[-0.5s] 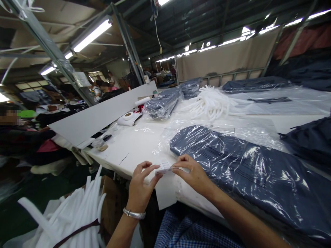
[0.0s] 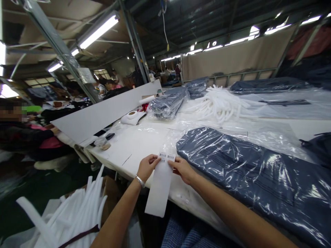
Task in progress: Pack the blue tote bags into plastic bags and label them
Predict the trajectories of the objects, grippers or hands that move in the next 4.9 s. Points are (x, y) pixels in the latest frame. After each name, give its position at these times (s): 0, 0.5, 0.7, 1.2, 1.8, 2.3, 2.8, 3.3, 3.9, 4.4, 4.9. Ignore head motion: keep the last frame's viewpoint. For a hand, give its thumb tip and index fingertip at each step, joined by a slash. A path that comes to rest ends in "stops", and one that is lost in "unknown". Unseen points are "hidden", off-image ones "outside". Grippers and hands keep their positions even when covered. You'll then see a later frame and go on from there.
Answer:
white barcode label sheet: (160, 185) (161, 180) (161, 178) (162, 178) (161, 177) (162, 177) (162, 175) (162, 176) (164, 176) (163, 177) (153, 170)
small barcode sticker: (162, 161) hidden hidden hidden hidden hidden hidden hidden hidden (160, 165) (145, 154)
left hand: (161, 158)/(160, 158) (166, 165)/(162, 154) (165, 164)/(159, 152) (164, 164)/(160, 152) (165, 164)/(160, 154) (165, 163)/(158, 152) (164, 162)/(156, 152) (164, 162)/(158, 152) (164, 164)/(165, 153) (162, 161)/(156, 151) (142, 155)/(136, 152)
right hand: (167, 161)/(167, 160) (167, 160)/(166, 160) (167, 160)/(166, 160) (167, 160)/(166, 161) (168, 160)/(166, 160) (168, 160)/(166, 162) (167, 162)/(165, 161) (167, 162)/(166, 159) (167, 162)/(166, 159) (167, 162)/(167, 159) (157, 152)/(158, 151)

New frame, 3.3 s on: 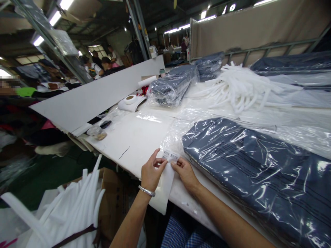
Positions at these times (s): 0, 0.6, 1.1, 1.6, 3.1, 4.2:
white barcode label sheet: (165, 182) (167, 183) (164, 184) (156, 170) (150, 142) (150, 142)
small barcode sticker: hidden hidden (162, 164) (144, 151) (271, 194) (264, 158)
left hand: (166, 161)/(159, 148) (167, 164)/(169, 151) (164, 160)/(157, 146) (140, 153)/(133, 147) (293, 204)/(267, 171) (266, 154)/(267, 145)
right hand: (171, 163)/(169, 158) (170, 162)/(170, 157) (170, 162)/(170, 157) (159, 148)/(160, 146) (297, 206)/(283, 193) (278, 159)/(273, 152)

